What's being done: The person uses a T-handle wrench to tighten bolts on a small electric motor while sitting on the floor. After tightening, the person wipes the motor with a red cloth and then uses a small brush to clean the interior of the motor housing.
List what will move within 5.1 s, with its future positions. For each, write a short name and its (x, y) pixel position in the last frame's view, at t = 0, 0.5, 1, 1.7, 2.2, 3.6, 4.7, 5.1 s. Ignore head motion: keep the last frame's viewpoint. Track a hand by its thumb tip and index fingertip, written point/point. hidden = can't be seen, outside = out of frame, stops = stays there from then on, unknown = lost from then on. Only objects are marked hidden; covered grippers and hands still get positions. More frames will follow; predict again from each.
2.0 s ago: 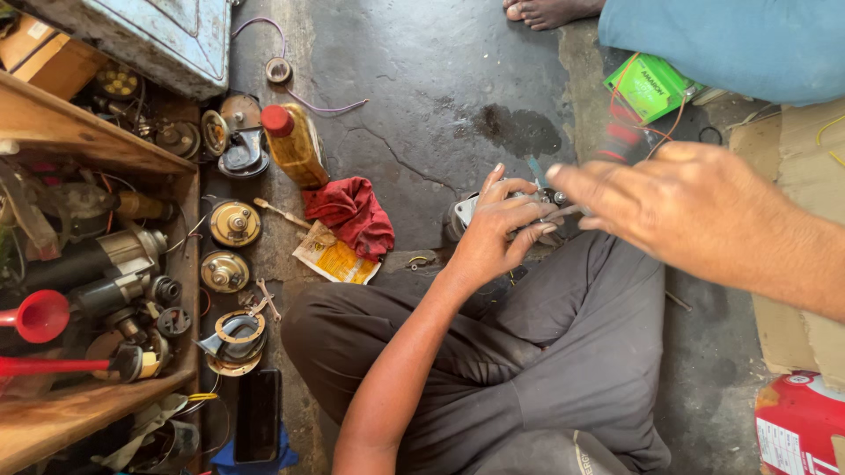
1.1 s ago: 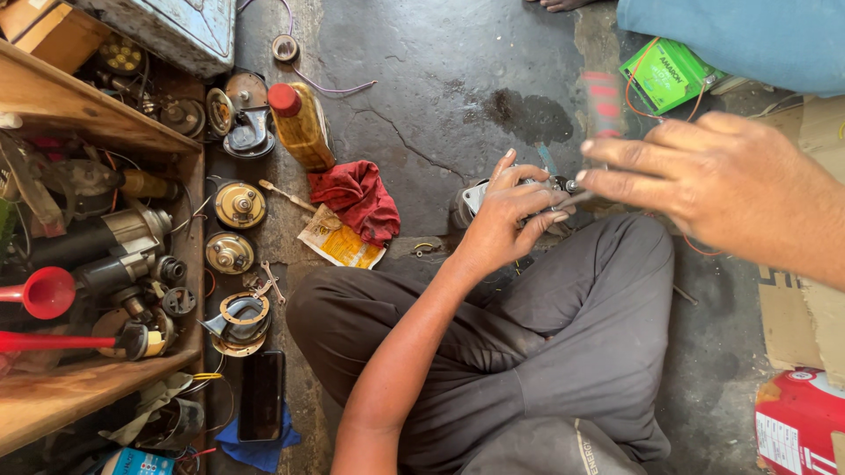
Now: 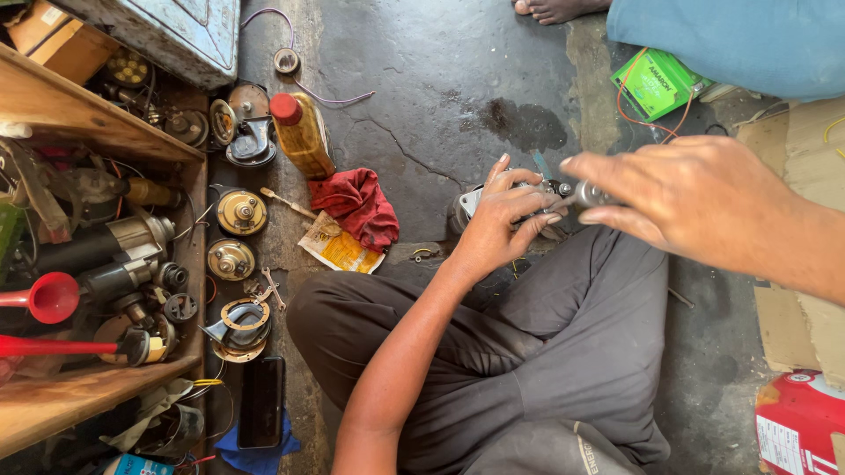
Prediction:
ratchet wrench with red and grey handle: (597, 194) (596, 158) (596, 160) (604, 164) (615, 179) (590, 155) (603, 177) (602, 165)
small silver and black starter motor: (512, 208) (509, 207) (510, 208) (509, 206) (508, 207) (511, 205) (524, 195) (524, 195)
left hand: (552, 220)/(560, 201) (553, 221)/(559, 204) (551, 222)/(558, 205) (552, 221)/(558, 202) (554, 220)/(559, 199) (555, 221)/(559, 203) (539, 228)/(527, 165) (534, 223)/(525, 167)
right hand: (593, 218)/(576, 159) (618, 203)/(584, 155) (626, 200)/(590, 168) (634, 210)/(596, 176) (628, 212)/(629, 169) (632, 211)/(587, 189) (625, 201)/(585, 169) (631, 206)/(584, 182)

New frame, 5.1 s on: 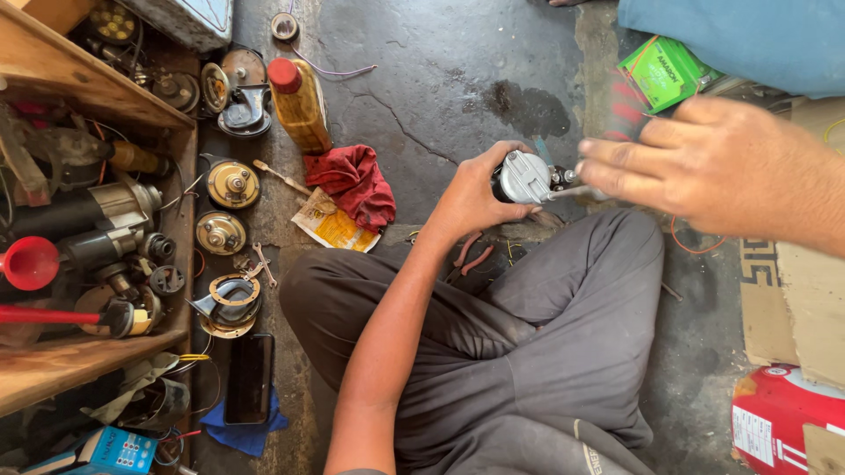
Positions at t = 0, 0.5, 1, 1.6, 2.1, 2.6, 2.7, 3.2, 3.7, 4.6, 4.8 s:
ratchet wrench with red and grey handle: (611, 152) (583, 141) (625, 165) (595, 143) (614, 140) (622, 167) (607, 177) (601, 148) (627, 178) (614, 185) (615, 174)
right hand: (637, 195)/(592, 169) (624, 192)/(570, 170) (639, 207)/(664, 170) (632, 205)/(586, 176) (666, 203)/(581, 164) (630, 201)/(627, 162) (619, 195)/(582, 156) (641, 194)/(584, 163) (637, 216)/(641, 173) (611, 210)/(600, 163) (612, 208)/(605, 179)

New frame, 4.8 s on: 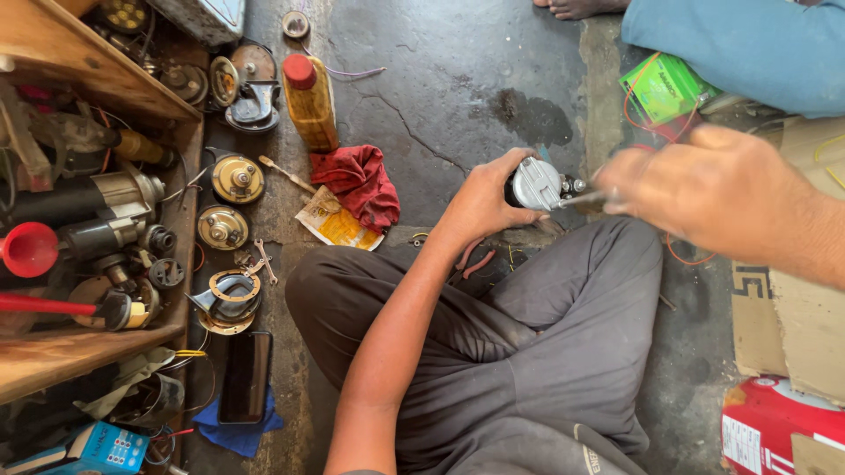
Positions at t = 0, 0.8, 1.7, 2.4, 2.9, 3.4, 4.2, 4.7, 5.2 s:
ratchet wrench with red and grey handle: (623, 182) (633, 186) (553, 118) (565, 143) (595, 100) (598, 131) (604, 119) (595, 93) (613, 137)
small silver and black starter motor: (536, 186) (537, 185) (523, 189) (517, 184) (523, 184) (526, 185) (535, 186) (533, 189) (531, 194)
left hand: (543, 217)/(535, 156) (541, 215)/(537, 156) (528, 235)/(490, 158) (519, 201)/(498, 158) (526, 205)/(502, 158) (530, 211)/(516, 163) (535, 215)/(525, 163) (534, 214)/(507, 179) (534, 216)/(507, 187)
right hand: (619, 215)/(613, 186) (619, 214)/(625, 170) (613, 167)/(544, 162) (584, 161)/(551, 126) (621, 126)/(568, 125) (589, 163)/(596, 140) (555, 147)/(591, 136) (551, 157)/(587, 134) (560, 98)/(584, 134)

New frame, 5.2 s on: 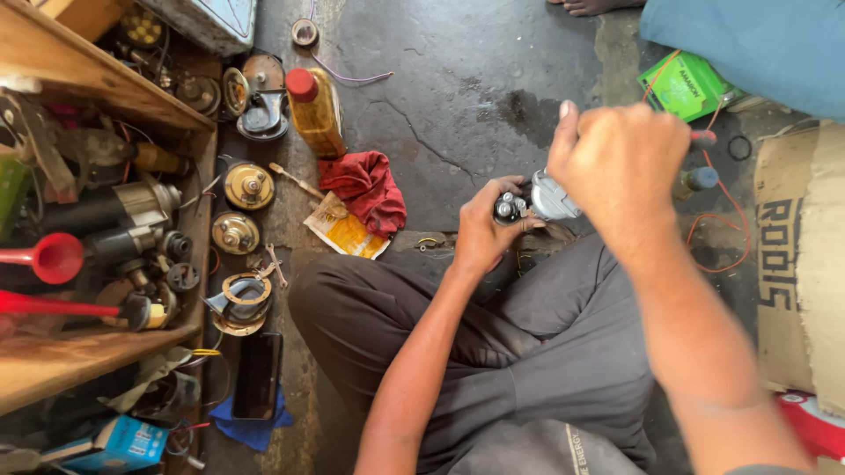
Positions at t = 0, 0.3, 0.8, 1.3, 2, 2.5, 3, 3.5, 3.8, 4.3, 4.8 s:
ratchet wrench with red and grey handle: (621, 145) (577, 103) (620, 131) (595, 102) (617, 146) (578, 111) (626, 137) (610, 106) (569, 115) (615, 121) (624, 123)
right hand: (564, 105)/(590, 141) (546, 171)/(582, 144) (564, 117)/(593, 147) (551, 167)/(598, 146) (575, 113)/(584, 146) (558, 184)/(593, 154) (580, 112)/(596, 151) (567, 175)/(611, 141) (532, 181)/(575, 156) (558, 135)/(594, 154) (565, 145)/(594, 147)

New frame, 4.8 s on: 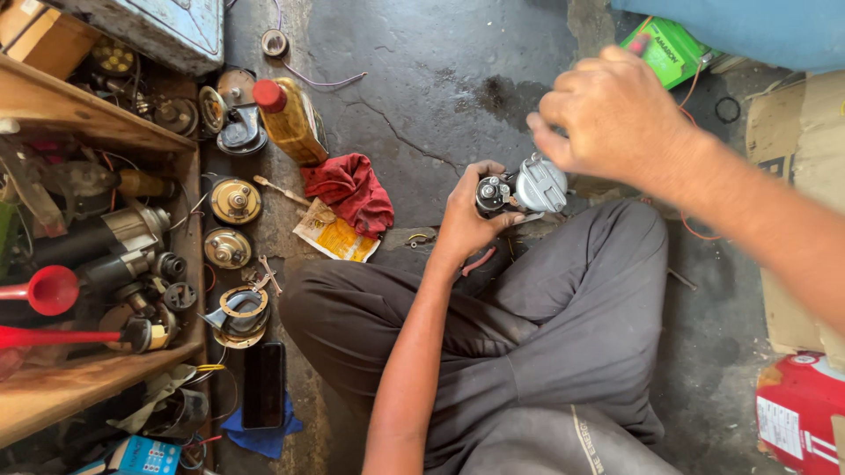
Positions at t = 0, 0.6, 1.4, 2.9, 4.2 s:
ratchet wrench with red and grey handle: (594, 99) (574, 91) (581, 104) (650, 115) (630, 150)
left hand: (523, 217)/(500, 170) (538, 214)/(495, 176) (533, 214)/(496, 178) (533, 215)/(498, 177) (547, 212)/(506, 175)
right hand: (538, 127)/(568, 126) (528, 129)/(575, 134) (524, 134)/(553, 132) (592, 154)/(651, 158) (583, 205)/(625, 190)

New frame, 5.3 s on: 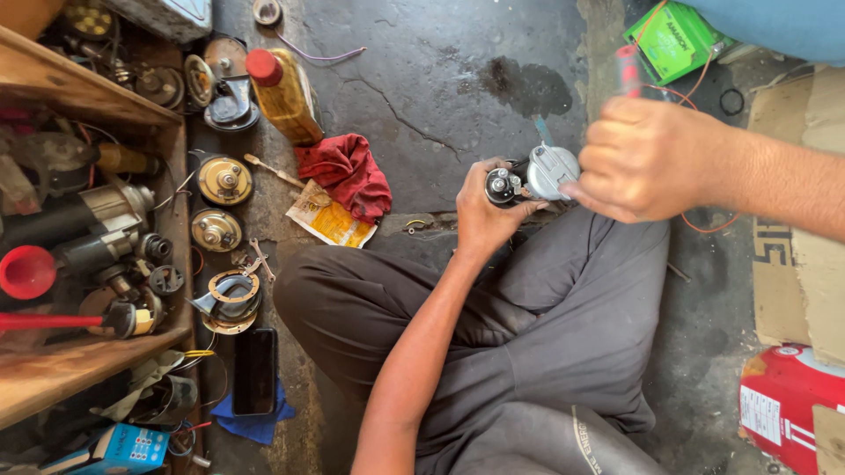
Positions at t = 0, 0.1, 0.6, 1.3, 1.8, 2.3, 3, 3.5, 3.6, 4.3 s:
ratchet wrench with red and grey handle: (623, 132) (635, 138) (655, 162) (644, 142) (666, 154) (601, 159) (652, 138) (633, 78) (630, 77) (582, 100)
right hand: (574, 191)/(611, 184) (579, 182)/(627, 187) (595, 146)/(621, 182) (588, 182)/(629, 186) (602, 159)/(625, 184) (606, 202)/(606, 185) (596, 169)/(626, 178) (574, 120)/(623, 125) (570, 121)/(619, 126) (601, 134)/(586, 115)

